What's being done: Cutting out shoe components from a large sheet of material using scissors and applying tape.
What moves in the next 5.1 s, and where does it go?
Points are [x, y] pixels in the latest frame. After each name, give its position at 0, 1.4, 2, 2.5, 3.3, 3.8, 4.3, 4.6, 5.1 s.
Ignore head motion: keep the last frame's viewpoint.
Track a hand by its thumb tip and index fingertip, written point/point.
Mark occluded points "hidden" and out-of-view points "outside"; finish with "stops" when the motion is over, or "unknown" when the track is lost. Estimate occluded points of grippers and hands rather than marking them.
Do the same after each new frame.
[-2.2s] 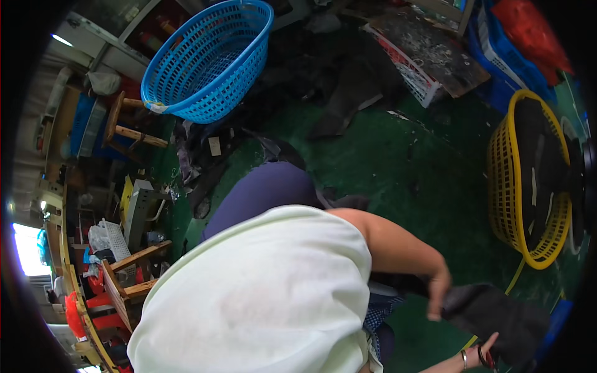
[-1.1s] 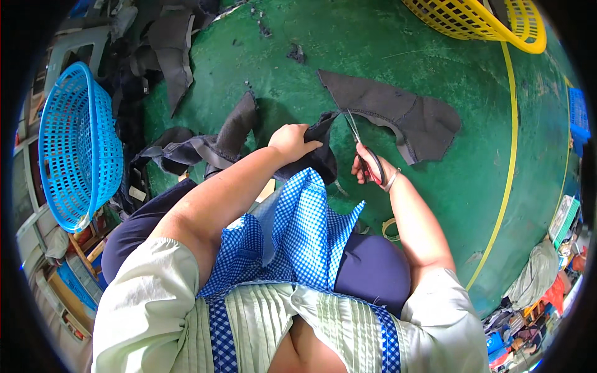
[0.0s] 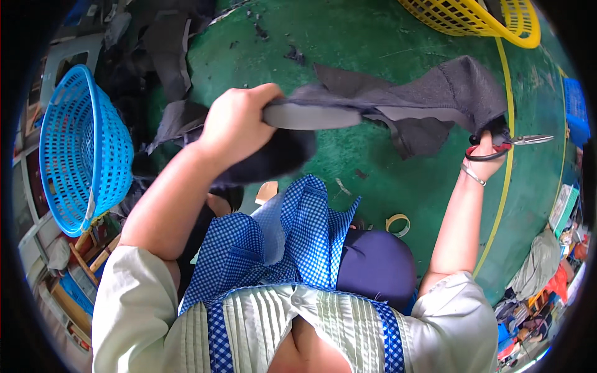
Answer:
red-handled scissors: [506, 146] [380, 122] [395, 104] [424, 87] hidden [458, 181] [378, 171] [381, 147] [474, 172]
blue plastic basket: [84, 149] [84, 149] [103, 243] [151, 277] hidden hidden hidden hidden hidden
dark grey fabric piece: [434, 95] [350, 106] [359, 105] [365, 84] hidden [438, 146] [435, 147] [435, 147] hidden
dark grey fabric piece: hidden hidden hidden hidden hidden [355, 95] [353, 92] [350, 102] [439, 133]
dark grey fabric piece: hidden hidden hidden hidden hidden [194, 101] [235, 137] [236, 138] [351, 173]
left hand: [269, 120]/[278, 100] [169, 128]/[129, 91] [147, 310]/[139, 306] [204, 308]/[201, 312] unknown
right hand: [484, 127]/[491, 125] [361, 142]/[365, 124] [376, 125]/[379, 110] [399, 96]/[402, 88] unknown

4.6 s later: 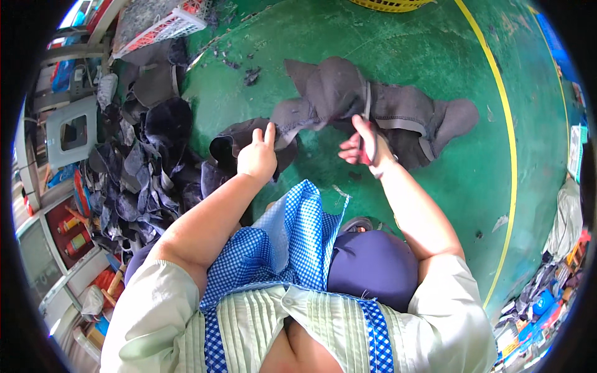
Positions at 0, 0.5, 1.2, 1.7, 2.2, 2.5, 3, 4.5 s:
red-handled scissors: [368, 126] [467, 126] [363, 135] [432, 71] [447, 149] [362, 188] [352, 176] [544, 53]
dark grey fabric piece: [328, 93] [415, 96] [403, 108] [403, 108] [403, 108] hidden hidden hidden
dark grey fabric piece: [238, 142] [336, 156] [320, 152] [335, 53] [392, 112] [369, 115] [357, 123] [357, 123]
left hand: [269, 153]/[272, 127] [312, 155]/[310, 142] [314, 147]/[312, 139] [291, 134]/[273, 97] [316, 154]/[310, 149] [317, 157]/[313, 144] [309, 157]/[297, 143] [49, 168]/[49, 167]
right hand: [355, 119]/[352, 142] [442, 112]/[449, 113] [353, 133]/[359, 157] [388, 70]/[399, 69] [431, 143]/[432, 154] [357, 189]/[362, 207] [345, 178]/[350, 199] [527, 24]/[527, 28]

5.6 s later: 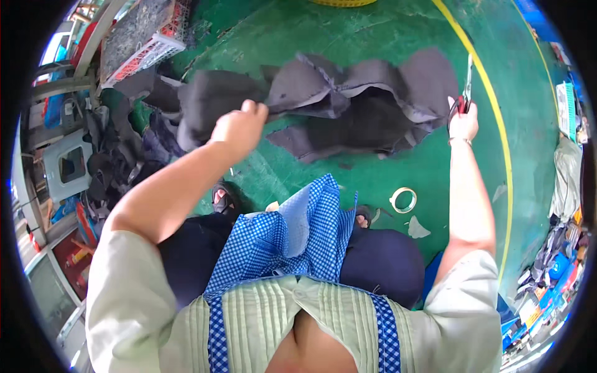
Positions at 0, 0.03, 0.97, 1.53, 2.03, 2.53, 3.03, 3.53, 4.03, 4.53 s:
red-handled scissors: [465, 96] [461, 99] [331, 125] [360, 79] [441, 120] [363, 142] [412, 71] [446, 124] [361, 135] [365, 146]
dark grey fabric piece: [406, 84] [402, 89] [395, 90] [395, 90] hidden hidden hidden hidden hidden hidden
dark grey fabric piece: [303, 86] [301, 93] [297, 119] [299, 66] [378, 94] [380, 92] hidden hidden hidden hidden
dark grey fabric piece: hidden hidden hidden hidden [291, 168] [311, 131] [346, 44] [372, 85] [378, 84] [378, 84]
left hand: [242, 118]/[248, 103] [252, 128]/[257, 113] [286, 171]/[283, 153] [312, 163]/[305, 132] [300, 137]/[296, 130] [298, 153]/[298, 144] [268, 147]/[262, 113] [301, 136]/[294, 130] [300, 145]/[294, 139] [293, 142]/[286, 140]
right hand: [456, 95]/[470, 99] [451, 101]/[463, 105] [315, 129]/[318, 149] [321, 104]/[340, 98] [426, 115]/[423, 125] [359, 144]/[365, 167] [363, 86]/[368, 74] [436, 117]/[428, 131] [354, 137]/[362, 162] [358, 147]/[364, 168]

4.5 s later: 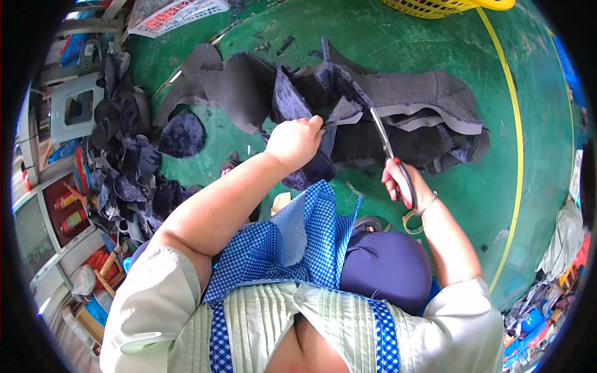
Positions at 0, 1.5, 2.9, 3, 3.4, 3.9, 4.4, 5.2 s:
red-handled scissors: [393, 159] [407, 172] [354, 113] [427, 92] [479, 136] [390, 148] [386, 146] [489, 137]
dark grey fabric piece: [312, 163] [420, 94] [420, 94] hidden hidden hidden hidden hidden
dark grey fabric piece: hidden [293, 169] [319, 115] [360, 56] [420, 93] [413, 90] [413, 90] hidden
dark grey fabric piece: hidden hidden hidden hidden [301, 163] [346, 135] [336, 133] [430, 96]
left hand: [321, 134]/[313, 130] [316, 147]/[327, 137] [326, 188]/[324, 170] [306, 170]/[298, 142] [320, 147]/[320, 132] [312, 149]/[314, 143] [302, 151]/[305, 144] [341, 148]/[334, 127]
right hand: [386, 157]/[385, 180] [402, 173]/[400, 193] [330, 145]/[343, 145] [379, 106]/[393, 113] [469, 120]/[473, 128] [383, 146]/[388, 171] [381, 142]/[388, 168] [473, 117]/[479, 118]

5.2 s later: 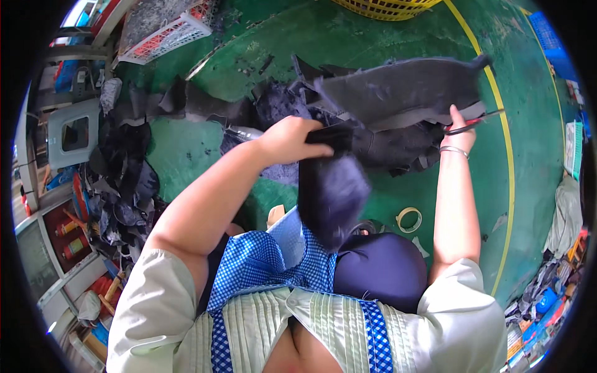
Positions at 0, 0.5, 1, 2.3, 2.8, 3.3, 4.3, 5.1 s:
red-handled scissors: [471, 122] [365, 152] [362, 76] [346, 127] [512, 87] [398, 159] [503, 88] [380, 135]
dark grey fabric piece: [406, 91] [411, 80] [411, 80] hidden hidden hidden hidden hidden
dark grey fabric piece: [331, 191] [330, 171] [330, 73] [385, 81] [385, 81] hidden hidden hidden
dark grey fabric piece: hidden hidden hidden [322, 129] [374, 51] [392, 81] hidden hidden
dark grey fabric piece: hidden hidden hidden hidden hidden [316, 116] [416, 53] [392, 75]
dark grey fabric piece: hidden hidden hidden hidden hidden hidden [293, 148] [312, 112]
left hand: [325, 152]/[317, 134] [321, 142]/[314, 130] [317, 130]/[325, 107] [318, 151]/[317, 140] [259, 131]/[253, 121] [298, 138]/[303, 129] [288, 144]/[283, 131] [289, 151]/[299, 133]
right hand: [452, 105]/[458, 105] [359, 156]/[362, 176] [335, 97]/[332, 96] [341, 122]/[337, 153] [475, 75]/[475, 64] [397, 155]/[394, 176] [483, 61]/[486, 72] [376, 136]/[382, 161]

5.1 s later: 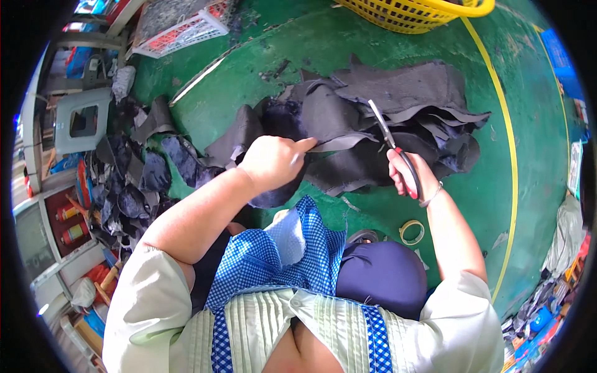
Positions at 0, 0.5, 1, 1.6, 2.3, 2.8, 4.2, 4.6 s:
red-handled scissors: [394, 149] [464, 112] [443, 159] [406, 152] [407, 148] [389, 141] [425, 187] [397, 162]
dark grey fabric piece: [326, 119] [418, 49] [433, 75] [433, 75] [433, 75] [433, 75] hidden hidden
dark grey fabric piece: hidden hidden [340, 105] [351, 120] [357, 140] [353, 131] [430, 93] [430, 93]
left hand: [300, 158]/[312, 141] [312, 150]/[294, 95] [322, 147]/[318, 141] [335, 172]/[334, 164] [355, 95]/[349, 52] [332, 135]/[325, 126] [340, 137]/[342, 124] [327, 141]/[330, 131]
right hand: [390, 149]/[393, 175] [435, 65]/[439, 53] [449, 159]/[426, 179] [408, 151]/[394, 178] [407, 155]/[391, 163] [387, 138]/[379, 162] [423, 187]/[414, 203] [393, 161]/[394, 184]

